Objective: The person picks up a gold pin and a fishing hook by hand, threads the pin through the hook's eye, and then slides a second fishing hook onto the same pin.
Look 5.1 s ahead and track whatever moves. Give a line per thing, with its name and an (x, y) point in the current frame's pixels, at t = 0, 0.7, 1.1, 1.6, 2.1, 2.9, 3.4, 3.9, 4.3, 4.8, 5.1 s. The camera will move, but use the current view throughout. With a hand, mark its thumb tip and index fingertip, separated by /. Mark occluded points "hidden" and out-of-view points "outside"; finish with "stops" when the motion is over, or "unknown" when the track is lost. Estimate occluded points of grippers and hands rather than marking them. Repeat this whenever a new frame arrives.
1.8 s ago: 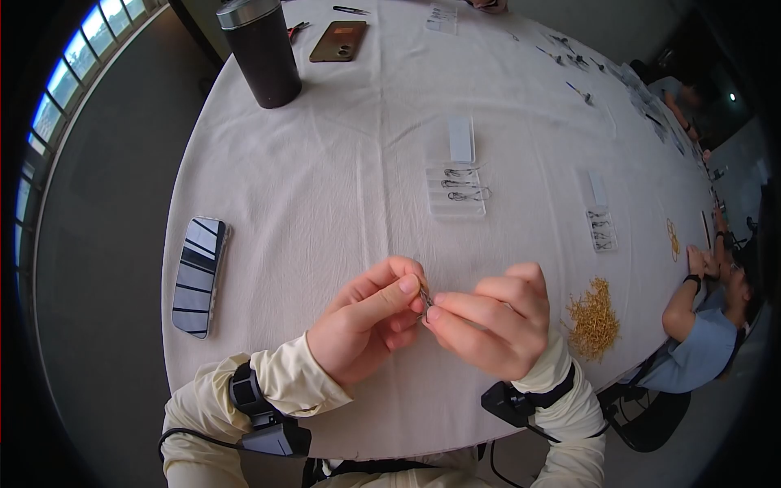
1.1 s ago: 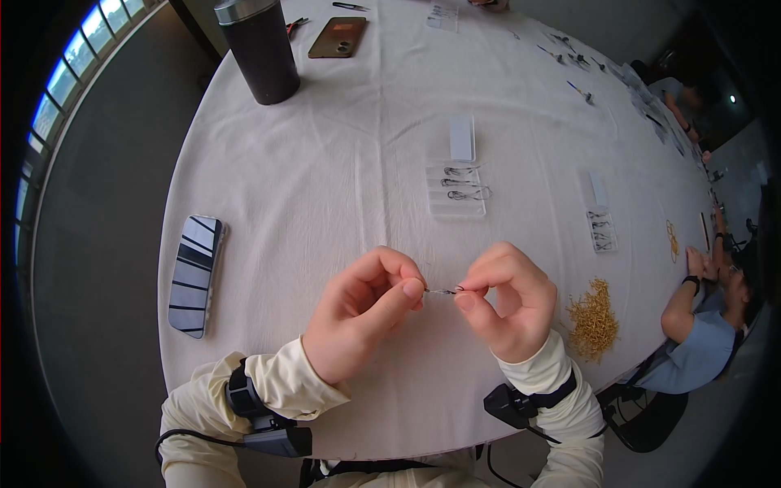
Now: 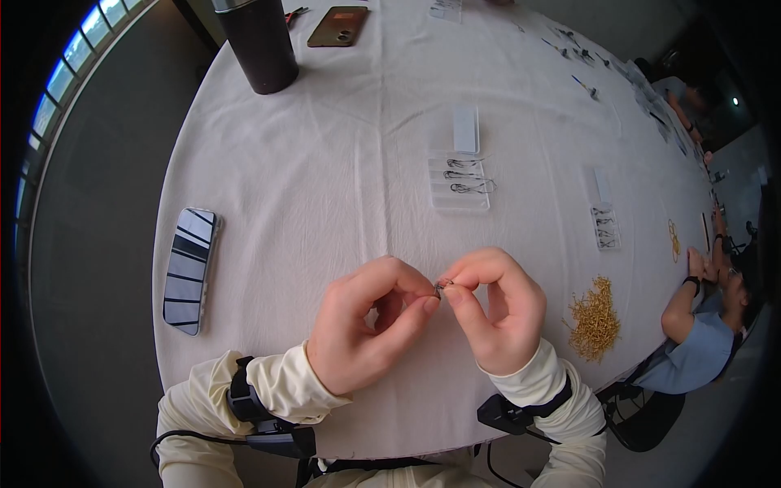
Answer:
gold pin with dark fishing hooks attached: (438, 289) (438, 287) (439, 289) (421, 273) (415, 277) (424, 303) (432, 343) (445, 306) (441, 289) (435, 311) (436, 305)
left hand: (424, 303)/(420, 302) (419, 299)/(423, 295) (416, 313)/(432, 296) (402, 284)/(408, 279) (399, 285)/(397, 280) (420, 306)/(420, 302) (424, 336)/(434, 338) (423, 300)/(427, 305) (413, 285)/(417, 290) (423, 299)/(422, 299) (421, 311)/(417, 303)
right hand: (447, 287)/(456, 283) (453, 306)/(453, 289) (457, 303)/(459, 286) (450, 314)/(435, 277) (443, 318)/(428, 291) (452, 301)/(454, 287) (437, 332)/(437, 320) (460, 299)/(466, 296) (465, 282)/(467, 282) (447, 304)/(451, 300) (447, 298)/(453, 294)

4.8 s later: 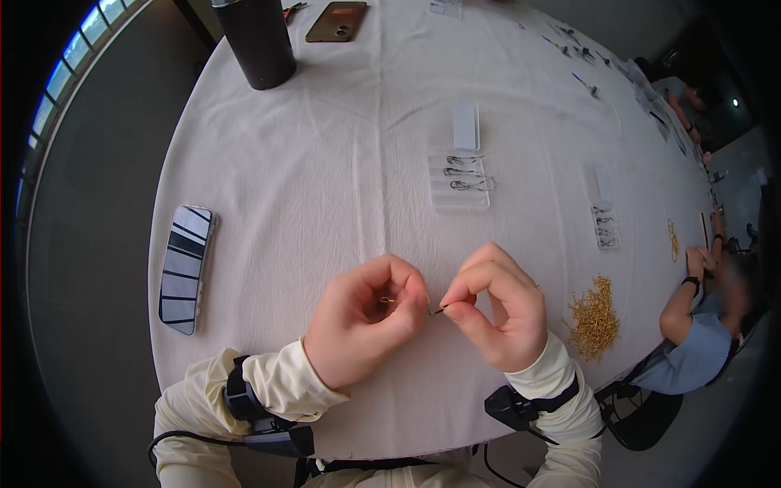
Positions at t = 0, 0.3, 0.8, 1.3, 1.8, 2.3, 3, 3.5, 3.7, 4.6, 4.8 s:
gold pin with dark fishing hooks attached: (434, 311) (435, 305) (437, 298) (438, 296) (431, 287) (428, 295) (444, 317) (445, 301) (446, 296) (458, 282) (459, 284)
left hand: (422, 299)/(421, 299) (420, 311)/(415, 303) (420, 309)/(417, 302) (423, 308)/(422, 305) (414, 300)/(409, 295) (415, 303)/(414, 297) (431, 313)/(433, 313) (430, 321)/(435, 315) (425, 317)/(432, 310) (412, 291)/(418, 287) (411, 293)/(417, 289)
right hand: (446, 304)/(450, 301) (446, 298)/(452, 293) (452, 297)/(463, 293) (450, 297)/(462, 299) (443, 294)/(444, 294) (436, 303)/(441, 305) (457, 310)/(461, 305) (459, 303)/(469, 306) (461, 301)/(472, 304) (485, 284)/(497, 288) (489, 282)/(500, 286)

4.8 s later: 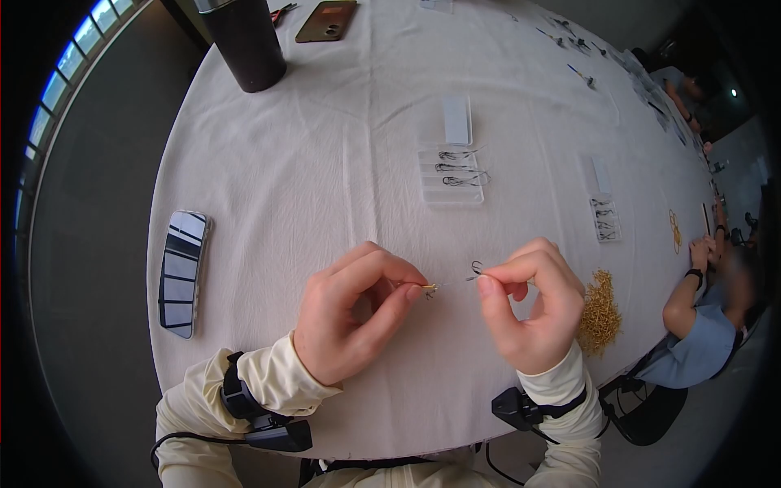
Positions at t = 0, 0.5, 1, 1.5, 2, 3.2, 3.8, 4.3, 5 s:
gold pin with dark fishing hooks attached: (451, 282) (442, 273) (417, 264) (414, 262) (419, 259) (431, 294) (436, 293) (439, 296) (436, 301)
left hand: (403, 292)/(410, 288) (391, 286)/(403, 282) (375, 250)/(387, 245) (380, 252)/(395, 251) (381, 258)/(402, 255) (385, 287)/(418, 283) (386, 287)/(420, 285) (391, 275)/(417, 273) (409, 310)/(434, 285)
right hand: (482, 280)/(493, 283) (478, 270)/(492, 276) (461, 272)/(464, 250) (441, 272)/(433, 254) (445, 269)/(453, 263) (426, 300)/(432, 286) (436, 306)/(442, 273) (440, 304)/(452, 303) (434, 307)/(435, 296)

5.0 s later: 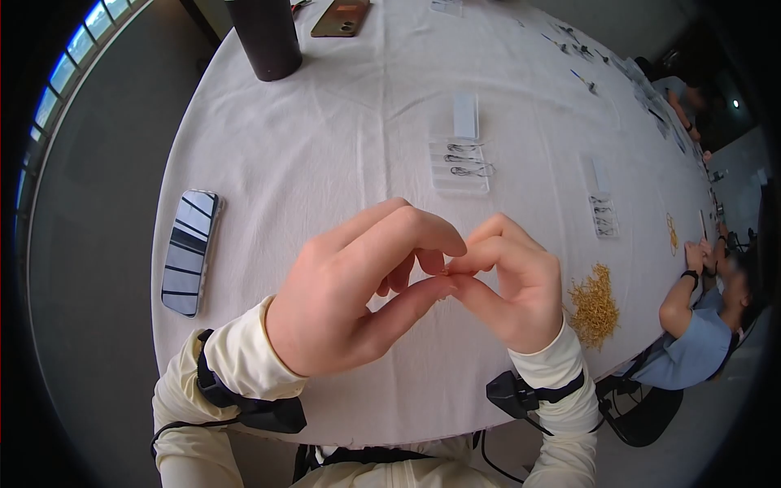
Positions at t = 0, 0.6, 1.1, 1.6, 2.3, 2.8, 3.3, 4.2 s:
gold pin with dark fishing hooks attached: (448, 273) (471, 273) (483, 261) (486, 264) (473, 273) (472, 270) (470, 257) (470, 267)
left hand: (423, 281)/(448, 254) (445, 296)/(451, 289) (449, 306)/(451, 297) (445, 285)/(454, 289) (446, 289)/(455, 280) (444, 291)/(446, 284) (447, 277)/(446, 276) (448, 284)/(446, 278)
right hand: (445, 282)/(446, 270) (483, 264)/(480, 258) (502, 236)/(498, 235) (506, 243)/(500, 242) (497, 248)/(488, 249) (485, 255)/(478, 255) (488, 244)/(483, 237) (488, 249)/(486, 243)

